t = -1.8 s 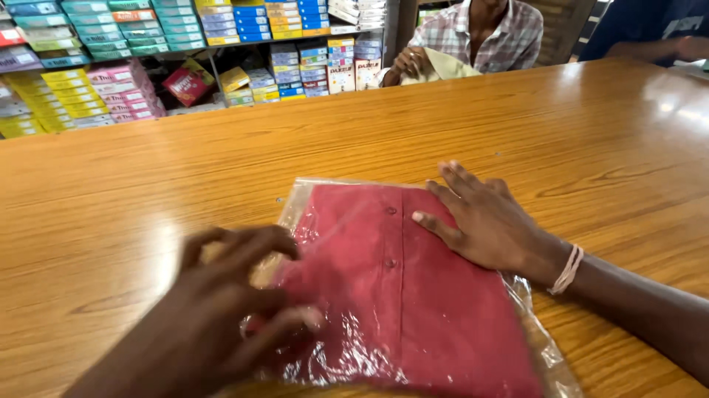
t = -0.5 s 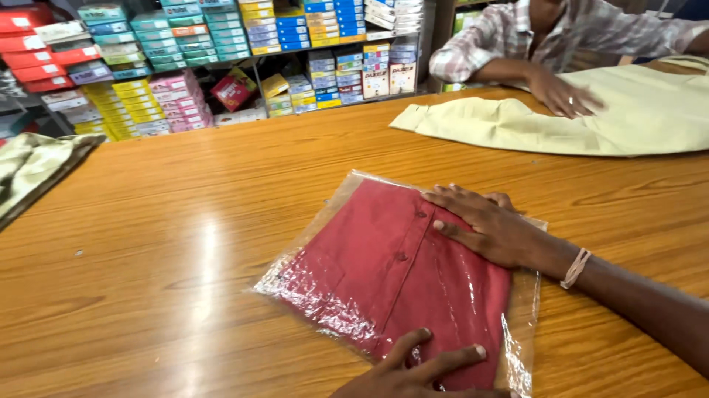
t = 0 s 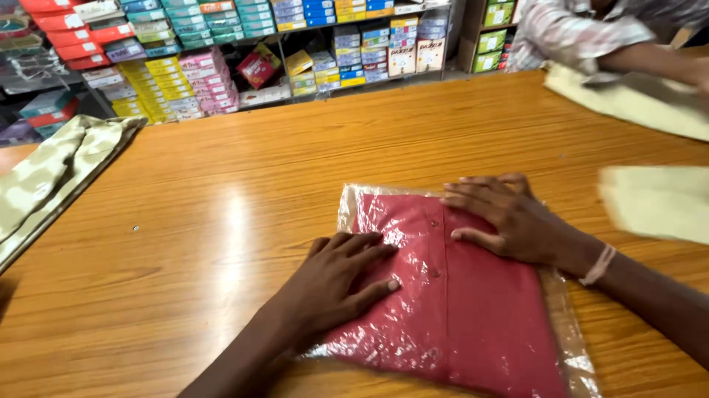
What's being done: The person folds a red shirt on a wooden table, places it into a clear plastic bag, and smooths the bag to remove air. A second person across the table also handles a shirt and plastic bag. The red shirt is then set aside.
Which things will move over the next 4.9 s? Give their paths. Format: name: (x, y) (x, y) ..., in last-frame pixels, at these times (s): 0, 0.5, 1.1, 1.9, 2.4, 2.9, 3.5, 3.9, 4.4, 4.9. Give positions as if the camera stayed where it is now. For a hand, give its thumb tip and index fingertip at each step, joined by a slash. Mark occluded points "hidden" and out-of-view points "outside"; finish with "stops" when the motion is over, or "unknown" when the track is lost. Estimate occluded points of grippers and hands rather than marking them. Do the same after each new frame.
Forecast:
red shirt in clear plastic bag: (449, 290) (446, 305) (450, 302) (451, 295) (449, 299) (450, 297) (448, 257) (437, 226) (410, 259) (406, 252)
left hand: (392, 285)/(386, 249) (379, 268)/(370, 219) (393, 298)/(384, 229) (414, 331)/(420, 261) (332, 231)/(324, 218) (331, 222)/(330, 234) (347, 243)/(311, 182) (326, 245)/(317, 231) (318, 355)/(348, 319) (382, 290)/(368, 271)
right hand: (460, 240)/(448, 200) (462, 248)/(443, 201) (458, 251)/(443, 201) (474, 246)/(460, 201) (499, 201)/(496, 193) (513, 194)/(508, 195) (532, 186)/(538, 137) (582, 191)/(559, 191) (554, 268)/(506, 273) (481, 266)/(478, 258)

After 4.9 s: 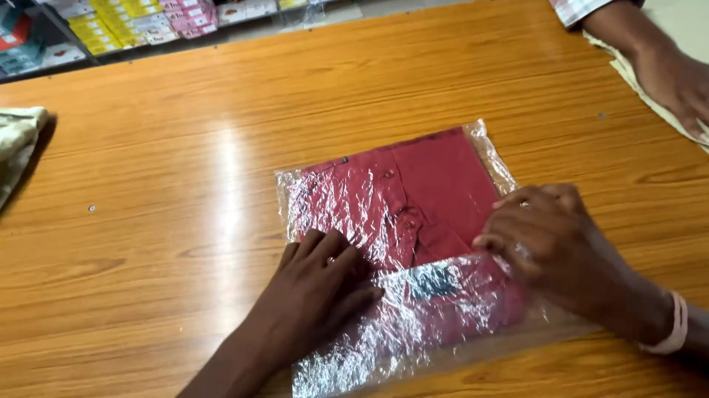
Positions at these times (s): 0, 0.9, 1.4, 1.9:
left hand: (374, 296)/(358, 269) (409, 322)/(407, 255) (412, 328)/(412, 260) (416, 328)/(416, 263)
right hand: (492, 260)/(489, 248) (499, 239)/(502, 226) (461, 338)/(430, 251) (486, 247)/(467, 189)

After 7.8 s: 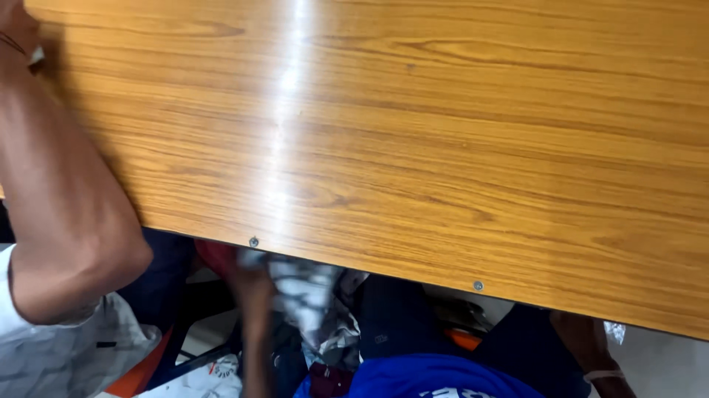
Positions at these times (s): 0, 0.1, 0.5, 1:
white checked shirt: (305, 293) (302, 289) (292, 276) (309, 267)
right hand: (560, 298)/(563, 281) (550, 297)/(554, 279) (543, 294)/(536, 276) (540, 279)/(537, 267)

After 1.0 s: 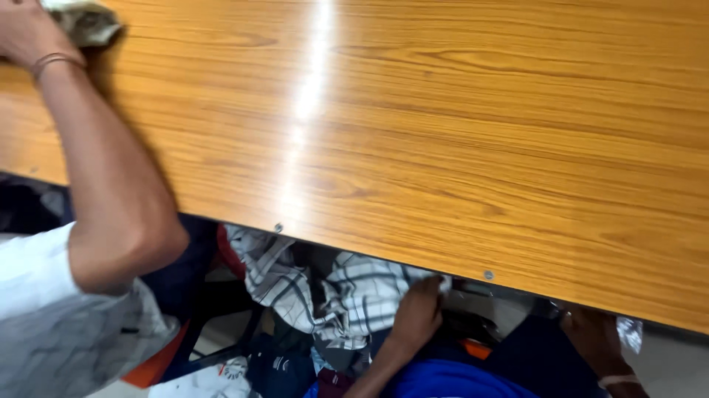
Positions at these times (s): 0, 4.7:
dark grey collared shirt: (281, 360) (653, 261)
left hand: (439, 297)/(437, 279) (480, 182)/(484, 164)
right hand: (568, 316)/(564, 303) (704, 330)/outside

